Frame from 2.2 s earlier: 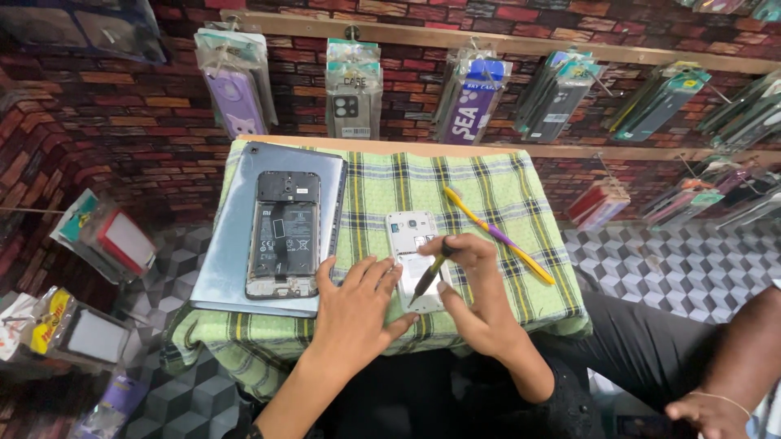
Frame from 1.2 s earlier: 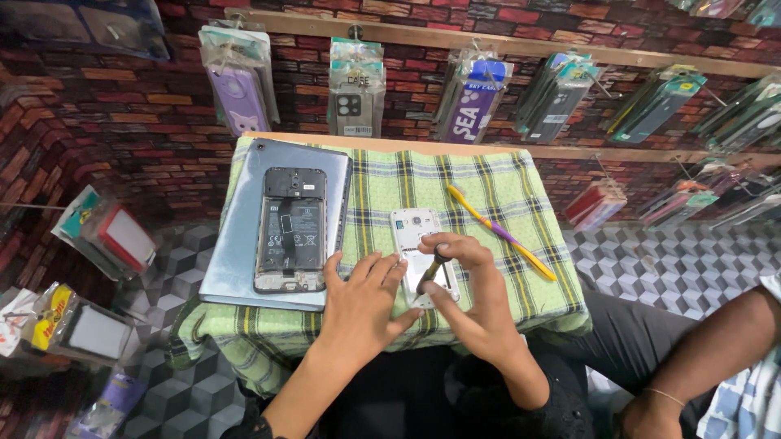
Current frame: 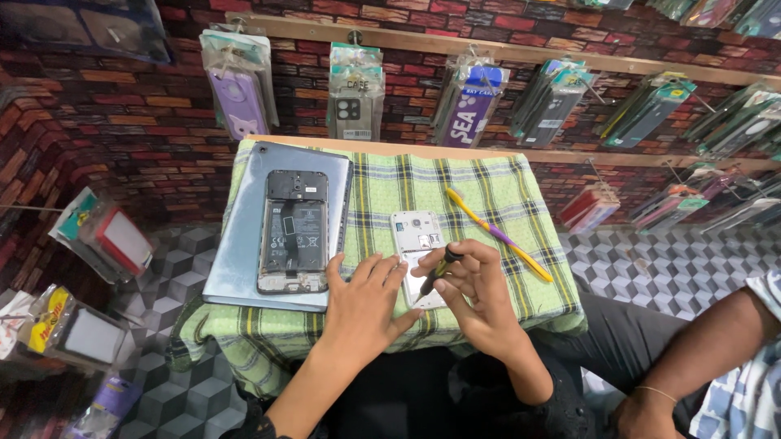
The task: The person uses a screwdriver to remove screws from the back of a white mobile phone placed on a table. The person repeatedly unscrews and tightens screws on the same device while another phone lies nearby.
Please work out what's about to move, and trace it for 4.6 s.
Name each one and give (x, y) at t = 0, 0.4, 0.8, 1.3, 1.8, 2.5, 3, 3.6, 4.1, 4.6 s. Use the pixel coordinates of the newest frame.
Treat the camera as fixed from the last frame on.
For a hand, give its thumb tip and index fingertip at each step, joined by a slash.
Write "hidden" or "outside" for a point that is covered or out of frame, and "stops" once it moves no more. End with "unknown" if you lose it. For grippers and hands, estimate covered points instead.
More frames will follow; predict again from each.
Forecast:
black and green precision screwdriver: (433, 277) (433, 277) (431, 279) (431, 281) (431, 277) (424, 276) (430, 274) (498, 211) (505, 214) (514, 216)
right hand: (440, 286)/(452, 247) (439, 287)/(454, 250) (437, 289)/(450, 252) (435, 291)/(449, 253) (436, 288)/(450, 255) (426, 286)/(442, 251) (423, 284)/(446, 243) (479, 227)/(477, 206) (469, 247)/(503, 189) (491, 227)/(522, 185)

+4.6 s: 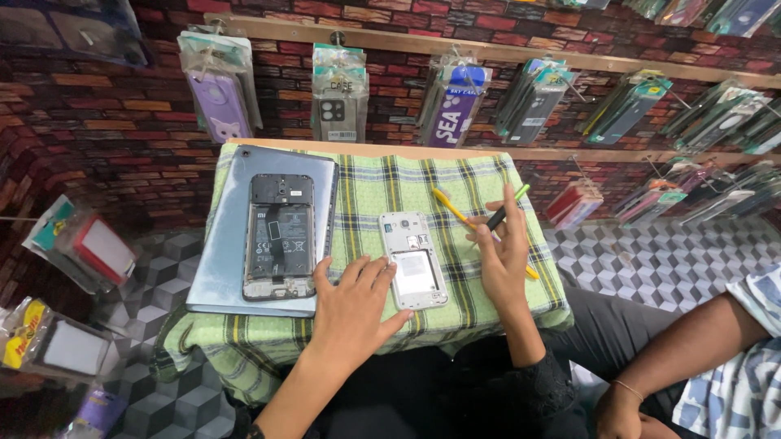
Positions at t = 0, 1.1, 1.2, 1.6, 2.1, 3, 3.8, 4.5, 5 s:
black and green precision screwdriver: (499, 216) (440, 271) (438, 271) (436, 272) (426, 275) (442, 267) (454, 270) (447, 275) (438, 283)
right hand: (476, 227)/(506, 184) (423, 290)/(469, 233) (422, 291)/(465, 234) (421, 291)/(467, 233) (419, 296)/(422, 255) (436, 284)/(456, 261) (455, 267)/(488, 231) (449, 286)/(471, 246) (439, 292)/(462, 256)

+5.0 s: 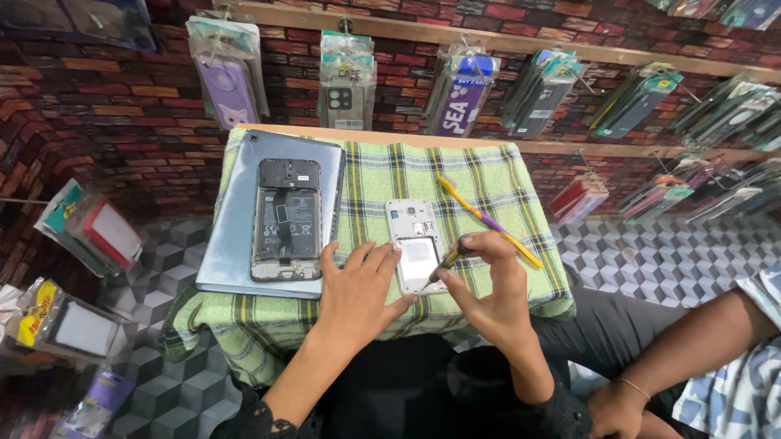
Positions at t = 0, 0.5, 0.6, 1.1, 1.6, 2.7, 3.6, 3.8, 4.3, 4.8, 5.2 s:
black and green precision screwdriver: (444, 265) (443, 264) (442, 265) (442, 261) (446, 263) (461, 260) (584, 300) (601, 305) (571, 280) (481, 270) (456, 272)
left hand: (413, 300)/(393, 251) (412, 299)/(394, 251) (411, 299)/(394, 251) (411, 299)/(394, 251) (412, 297)/(395, 250) (413, 300)/(395, 252) (428, 290)/(424, 294) (439, 288)/(428, 288) (433, 296)/(432, 295) (420, 304)/(419, 290) (413, 303)/(411, 292)
right hand: (444, 274)/(469, 238) (446, 274)/(463, 239) (444, 270)/(466, 235) (451, 271)/(464, 238) (457, 271)/(469, 236) (449, 270)/(486, 227) (564, 305)/(641, 285) (580, 306)/(662, 291) (553, 284)/(624, 259) (467, 278)/(515, 241) (444, 283)/(483, 248)

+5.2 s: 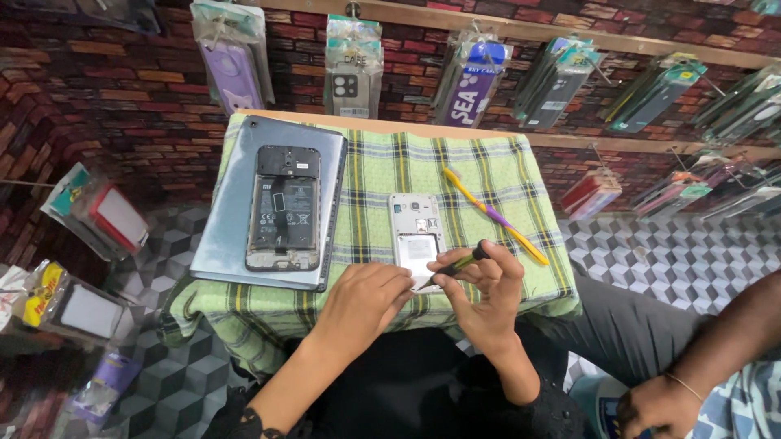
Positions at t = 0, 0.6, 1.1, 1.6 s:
right hand: (441, 277)/(483, 242) (439, 274)/(479, 241) (437, 275)/(476, 239) (437, 266)/(464, 225)

